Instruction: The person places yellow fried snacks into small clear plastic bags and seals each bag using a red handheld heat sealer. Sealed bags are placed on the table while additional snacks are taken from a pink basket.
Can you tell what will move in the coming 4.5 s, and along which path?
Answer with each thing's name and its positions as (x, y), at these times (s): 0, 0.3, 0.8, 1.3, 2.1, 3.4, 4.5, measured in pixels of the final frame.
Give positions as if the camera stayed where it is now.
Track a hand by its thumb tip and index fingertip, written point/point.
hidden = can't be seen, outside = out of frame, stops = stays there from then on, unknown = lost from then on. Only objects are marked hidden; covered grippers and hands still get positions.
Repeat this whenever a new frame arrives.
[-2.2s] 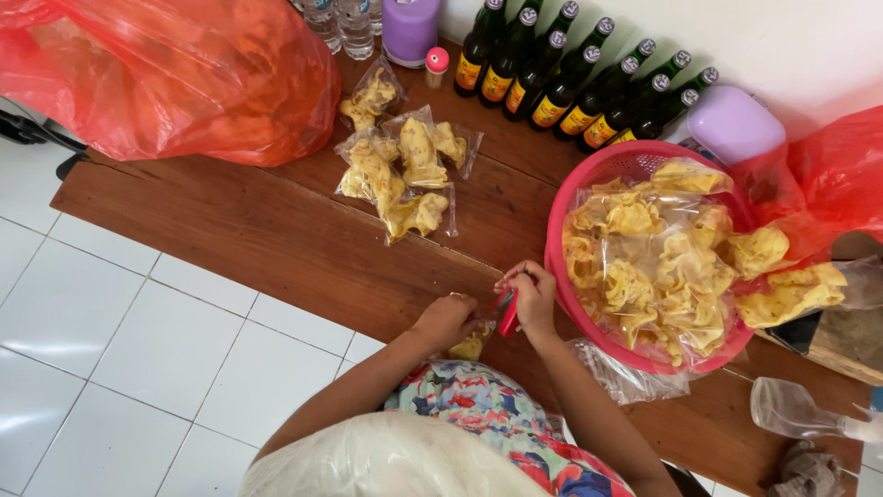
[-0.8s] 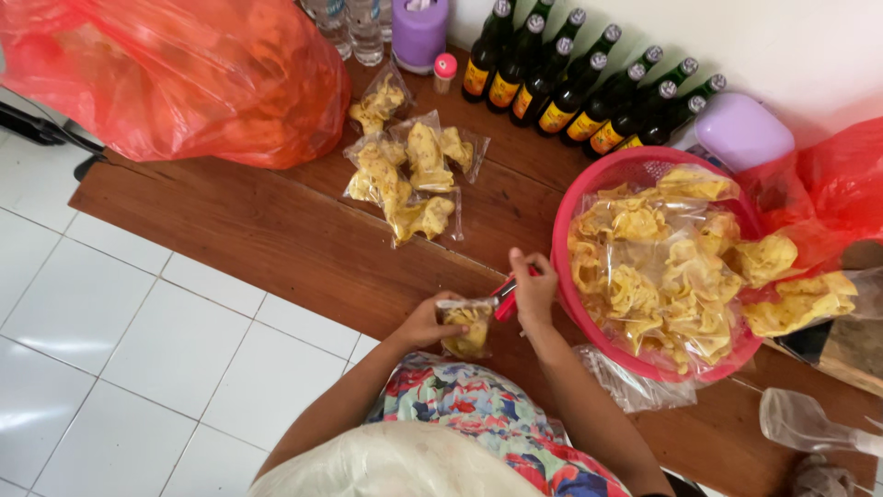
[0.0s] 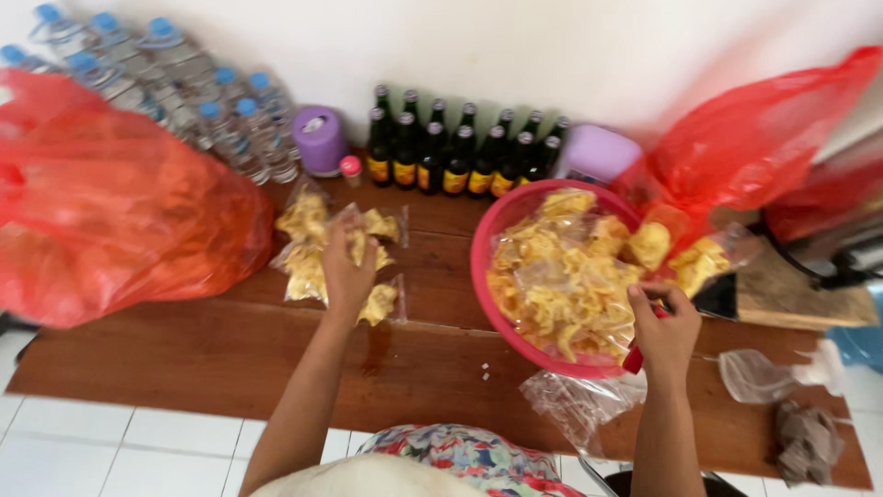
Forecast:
red handheld stapler-style sealer: (640, 345) (631, 313) (615, 253) (475, 352) (464, 375) (464, 359) (448, 353)
small clear bag of yellow snacks: (356, 243) (337, 242) stops
small narrow clear bag of yellow snacks: (567, 204) (567, 204) (530, 232) (424, 366) (428, 389) (432, 387) (440, 394)
left hand: (374, 242)/(361, 226) (480, 277)/(481, 263) (499, 233)/(485, 183) (392, 316)/(406, 304) (397, 353)/(399, 348) (417, 362)/(404, 362) (434, 372)/(434, 369)
right hand: (633, 287)/(637, 291) (600, 240)/(602, 219) (576, 191)/(569, 197) (447, 316)/(440, 309) (445, 344)/(439, 341) (452, 356)/(447, 351) (439, 307)/(443, 327)

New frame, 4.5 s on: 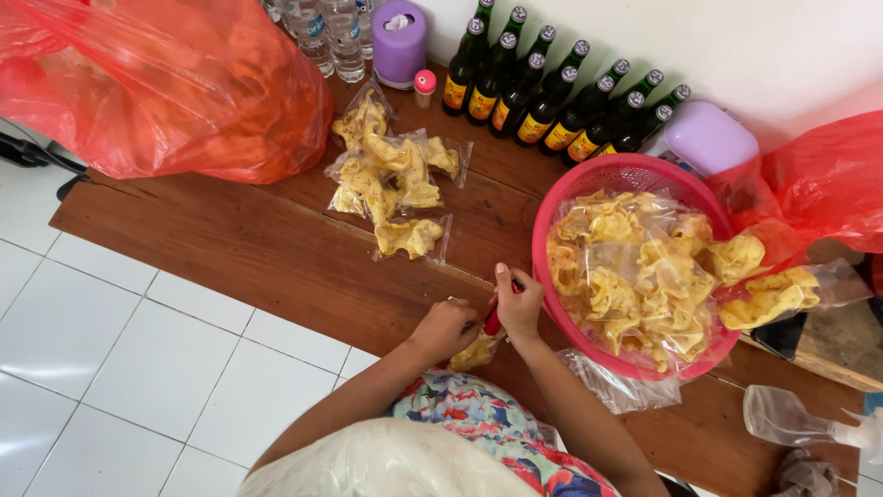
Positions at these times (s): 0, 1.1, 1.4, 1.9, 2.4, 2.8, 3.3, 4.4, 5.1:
red handheld stapler-style sealer: (495, 315) (489, 301) (492, 300) (475, 309) (528, 330) (806, 344) (815, 377) (544, 359) (545, 346)
small narrow clear bag of yellow snacks: (473, 349) (457, 343) (461, 340) (468, 344) (472, 328) (465, 243) (485, 249) stops
long clear bag of yellow snacks: (771, 298) (771, 298) (771, 298) (771, 298) (771, 298) (771, 301) (716, 291) (478, 354) (484, 360)
left hand: (475, 329)/(475, 325) (458, 326)/(460, 318) (442, 325)/(445, 315) (458, 324)/(449, 309) (467, 308)/(471, 297) (478, 251)/(483, 228) (602, 279)/(625, 238) (468, 300)/(469, 297) (477, 307)/(482, 303)
right hand: (499, 266)/(497, 287) (485, 246)/(484, 271) (495, 246)/(492, 271) (479, 256)/(476, 281) (537, 284)/(534, 297) outside (863, 320)/(846, 308) (524, 318)/(513, 311) (529, 326)/(525, 319)

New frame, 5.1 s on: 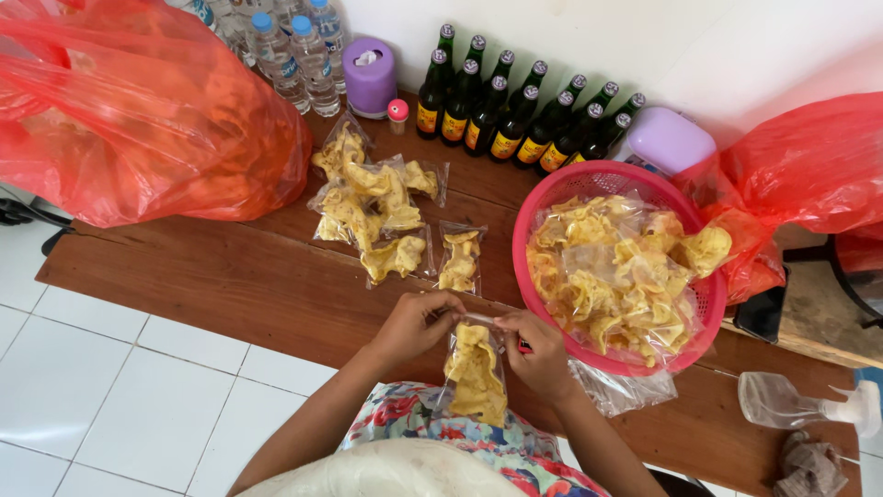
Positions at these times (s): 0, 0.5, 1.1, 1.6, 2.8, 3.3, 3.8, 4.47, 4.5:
red handheld stapler-style sealer: (524, 347) (538, 355) (540, 333) (525, 326) (538, 315) (534, 319) (518, 341) (509, 340) (508, 341)
long clear bag of yellow snacks: (475, 371) (483, 367) (491, 322) (495, 325) (492, 329) (496, 331) (450, 346) (459, 359) (459, 359)
left hand: (455, 315)/(460, 310) (467, 329)/(471, 313) (480, 332)/(476, 327) (484, 336)/(484, 326) (478, 336)/(477, 334) (488, 336)/(483, 332) (437, 303)/(434, 306) (438, 312)/(453, 306) (439, 310)/(459, 304)
right hand: (507, 329)/(502, 322) (520, 329)/(514, 328) (572, 305)/(561, 308) (546, 287)/(542, 304) (567, 268)/(550, 284) (559, 272)/(551, 293) (483, 324)/(484, 301) (486, 315)/(475, 308) (486, 315)/(475, 310)

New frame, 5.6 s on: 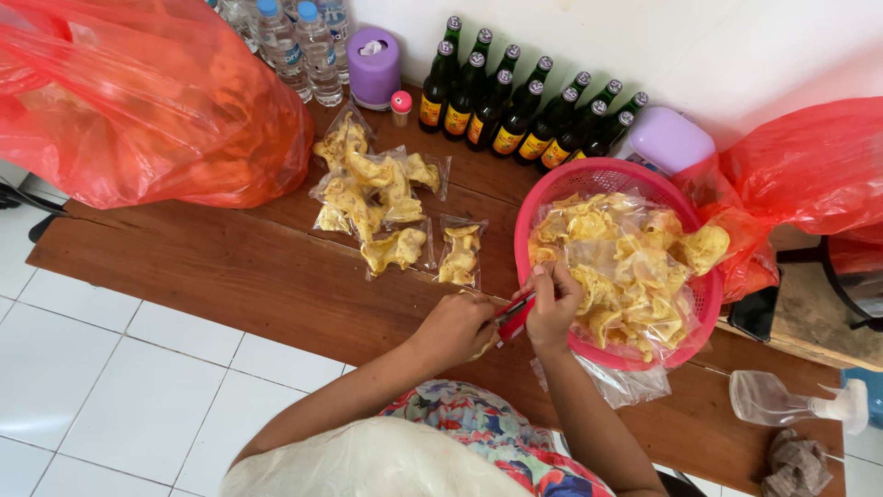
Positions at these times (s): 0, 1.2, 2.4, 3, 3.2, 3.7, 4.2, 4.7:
red handheld stapler-style sealer: (515, 316) (505, 309) (507, 314) (542, 383) (539, 426) (663, 436) (808, 361) (690, 363)
long clear bag of yellow snacks: (486, 338) (467, 315) (491, 336) (432, 275) (405, 238) stops
plump clear bag of yellow snacks: (702, 248) (702, 248) (702, 248) (702, 248) (702, 248) (689, 256) (725, 309) (593, 361)
left hand: (497, 325)/(492, 322) (460, 321)/(459, 314) (493, 336)/(495, 314) (429, 253)/(428, 246) (503, 224)/(506, 192) (700, 249)/(698, 239) (764, 311)/(745, 273) (596, 337)/(589, 323)
right hand: (539, 267)/(531, 283) (534, 260)/(531, 278) (531, 258)/(522, 284) (557, 330)/(552, 340) (552, 378)/(539, 390) (654, 400)/(655, 396) (776, 321)/(775, 322) (645, 361)/(658, 358)

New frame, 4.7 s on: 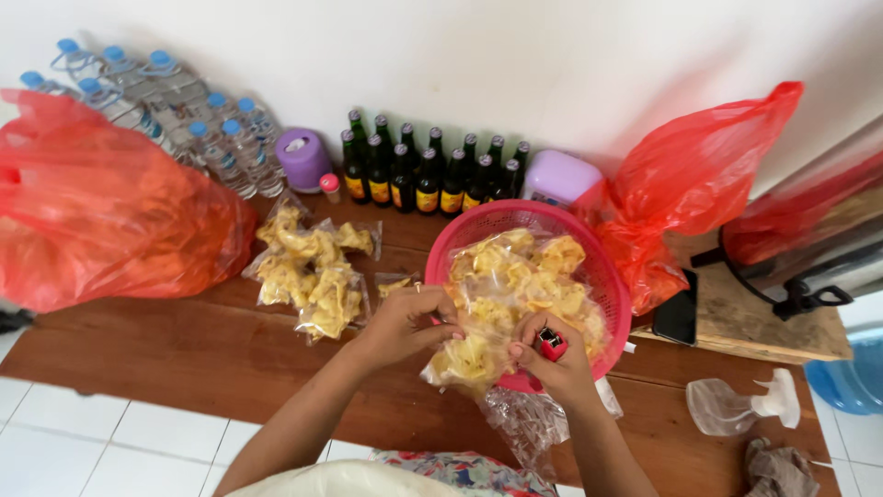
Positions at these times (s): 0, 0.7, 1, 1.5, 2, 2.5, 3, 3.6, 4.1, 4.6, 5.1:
red handheld stapler-style sealer: (550, 344) (468, 371) (470, 369) (474, 363) (440, 364) (445, 384) (453, 380) (461, 383) (466, 384) (447, 372) (442, 365)
plump clear bag of yellow snacks: (469, 359) (405, 404) (404, 422) (403, 414) (404, 402) (415, 414) (422, 411) (426, 409) (426, 409) (436, 406) (436, 403)
left hand: (461, 335)/(453, 323) (395, 359)/(397, 359) (392, 364)/(392, 361) (400, 364)/(393, 364) (394, 366)/(387, 361) (392, 387)/(395, 385) (418, 376)/(421, 373) (415, 381)/(406, 378) (420, 385)/(414, 381) (430, 397)/(428, 387) (428, 397)/(423, 393)
right hand: (512, 349)/(526, 346) (441, 372)/(447, 371) (444, 367)/(444, 363) (441, 363)/(445, 363) (425, 362)/(430, 357) (438, 385)/(434, 375) (442, 380)/(442, 375) (451, 382)/(452, 375) (458, 381)/(452, 365) (440, 348)/(443, 360) (430, 338)/(436, 355)

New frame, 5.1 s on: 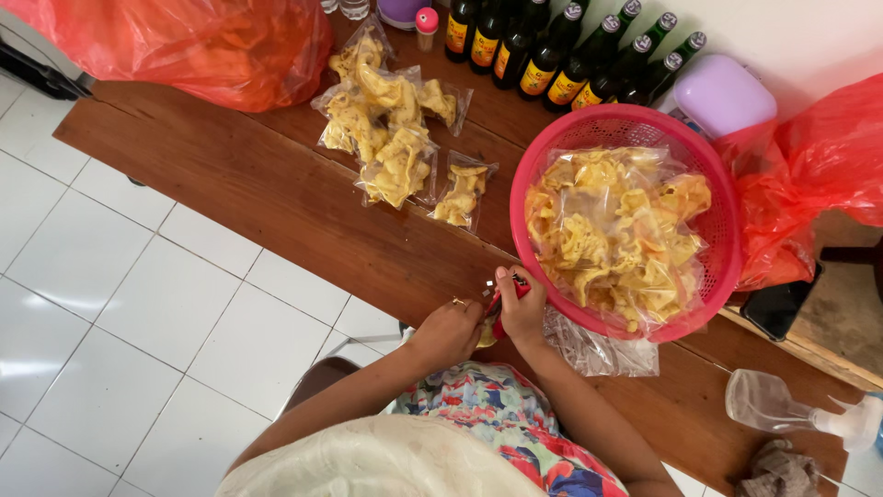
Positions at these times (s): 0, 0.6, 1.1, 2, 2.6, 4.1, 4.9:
red handheld stapler-style sealer: (505, 301) (501, 299) (504, 295) (493, 300) (497, 302) (526, 294) (711, 367)
plump clear bag of yellow snacks: (484, 334) (486, 334) (478, 333) (483, 342) (489, 345) (481, 332) (487, 179)
left hand: (479, 327)/(474, 321) (482, 324)/(476, 318) (466, 323)/(462, 311) (472, 319)/(465, 310) (476, 326)/(474, 312) (493, 354)/(495, 310) (612, 216)/(596, 166)
right hand: (501, 269)/(501, 288) (495, 263)/(497, 286) (502, 262)/(499, 282) (490, 263)/(490, 282) (501, 263)/(497, 286) (538, 238)/(527, 261) (745, 321)/(741, 328)

